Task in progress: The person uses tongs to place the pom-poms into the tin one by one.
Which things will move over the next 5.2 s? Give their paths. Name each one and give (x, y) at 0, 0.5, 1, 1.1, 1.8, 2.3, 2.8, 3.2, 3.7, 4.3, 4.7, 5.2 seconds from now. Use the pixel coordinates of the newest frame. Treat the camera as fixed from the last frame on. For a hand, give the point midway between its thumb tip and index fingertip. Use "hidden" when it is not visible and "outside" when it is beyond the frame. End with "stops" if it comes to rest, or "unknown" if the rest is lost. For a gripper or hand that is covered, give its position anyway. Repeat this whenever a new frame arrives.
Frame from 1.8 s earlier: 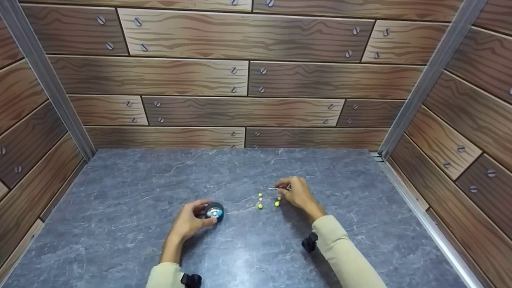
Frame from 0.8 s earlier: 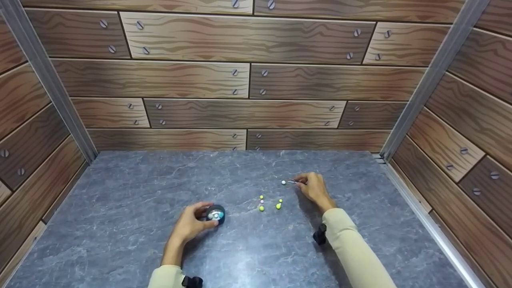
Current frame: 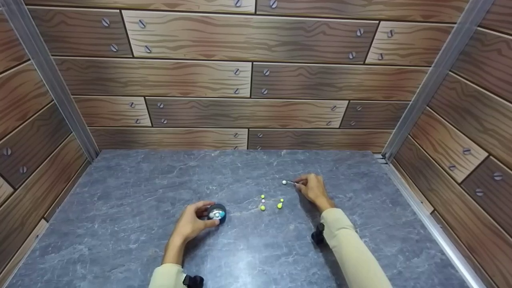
small metal tongs: (296, 183) (295, 183) (281, 182) (277, 183) (246, 199) (236, 206) (238, 205) (250, 202) (270, 195) (283, 200) (279, 204) (278, 206)
white pom-pom: (285, 182) (283, 183) (267, 182) (262, 183) (231, 201) (222, 210) hidden hidden hidden hidden hidden hidden
right hand: (302, 186) (302, 186) (287, 185) (283, 186) (253, 201) (243, 207) (245, 207) (253, 203) (272, 198) (288, 202) (283, 207) (283, 208)

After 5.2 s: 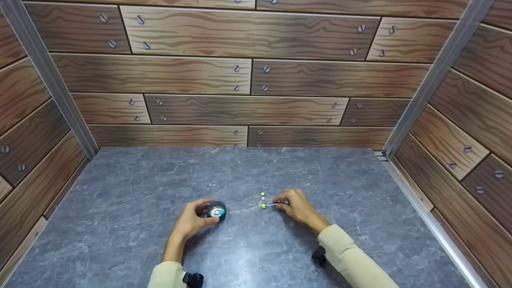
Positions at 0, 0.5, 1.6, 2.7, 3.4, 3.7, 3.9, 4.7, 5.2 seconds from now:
small metal tongs: (278, 204) (276, 202) (257, 197) (237, 204) (235, 206) (240, 205) (246, 203) (270, 202) (280, 201)
large yellow pom-pom: (263, 206) (262, 206) (242, 199) (222, 207) (217, 212) stops
right hand: (283, 206) (280, 205) (262, 200) (243, 206) (241, 208) (245, 206) (250, 205) (272, 205) (283, 204)

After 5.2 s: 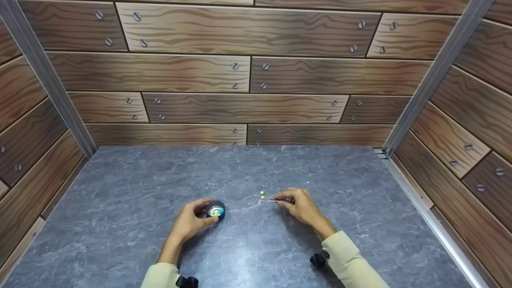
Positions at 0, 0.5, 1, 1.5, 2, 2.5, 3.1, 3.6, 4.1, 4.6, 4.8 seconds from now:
small metal tongs: (280, 200) (286, 199) (292, 199) (296, 201) (299, 199) (296, 199) (293, 202) (294, 204) (295, 204) stops
right hand: (282, 203) (289, 202) (295, 202) (300, 203) (303, 200) (300, 202) (297, 204) (298, 206) (300, 207) (302, 205) (304, 205)

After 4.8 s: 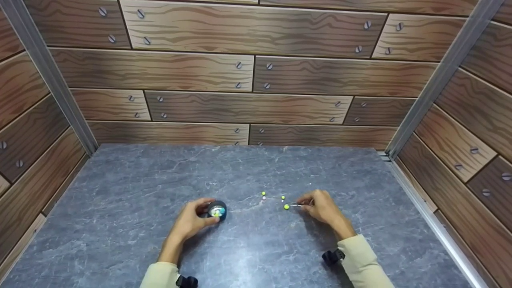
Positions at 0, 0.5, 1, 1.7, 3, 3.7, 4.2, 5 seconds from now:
small metal tongs: (301, 205) (301, 205) (301, 204) (300, 203) (251, 201) (235, 205) (239, 205) (261, 195)
large yellow pom-pom: (286, 207) (286, 207) (287, 208) (285, 207) (234, 205) (221, 210) (218, 213) hidden
right hand: (305, 206) (306, 209) (306, 207) (306, 206) (256, 204) (242, 207) (247, 208) (264, 199)

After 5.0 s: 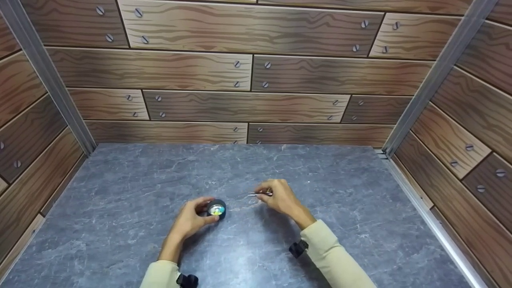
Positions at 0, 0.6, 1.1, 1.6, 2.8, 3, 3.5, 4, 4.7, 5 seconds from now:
small metal tongs: (260, 194) (275, 194) (282, 194) (285, 193) (276, 194) (276, 195) (276, 196) (271, 195) (255, 196) (248, 199)
small pale pink pom-pom: (263, 196) (263, 196) (263, 196) (263, 196) (263, 196) (263, 196) (263, 196) (257, 195) (242, 196) (234, 200)
right hand: (263, 197) (279, 197) (286, 196) (289, 195) (281, 197) (281, 197) (281, 198) (276, 196) (261, 198) (254, 201)

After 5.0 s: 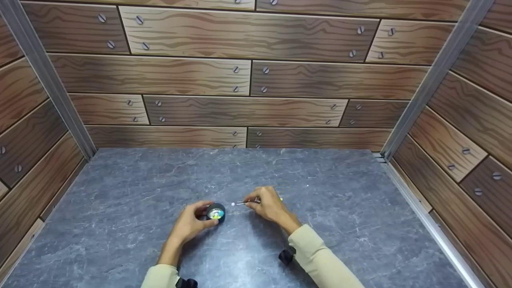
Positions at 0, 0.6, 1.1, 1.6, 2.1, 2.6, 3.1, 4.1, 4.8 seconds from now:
small metal tongs: (247, 202) (238, 206) (232, 208) (231, 208) (236, 205) (257, 198) (276, 195) (294, 199) (293, 199)
small pale pink pom-pom: (233, 204) (224, 208) (219, 211) (218, 213) hidden hidden hidden hidden hidden
right hand: (253, 204) (244, 208) (238, 210) (238, 210) (241, 207) (261, 200) (281, 197) (298, 202) (298, 202)

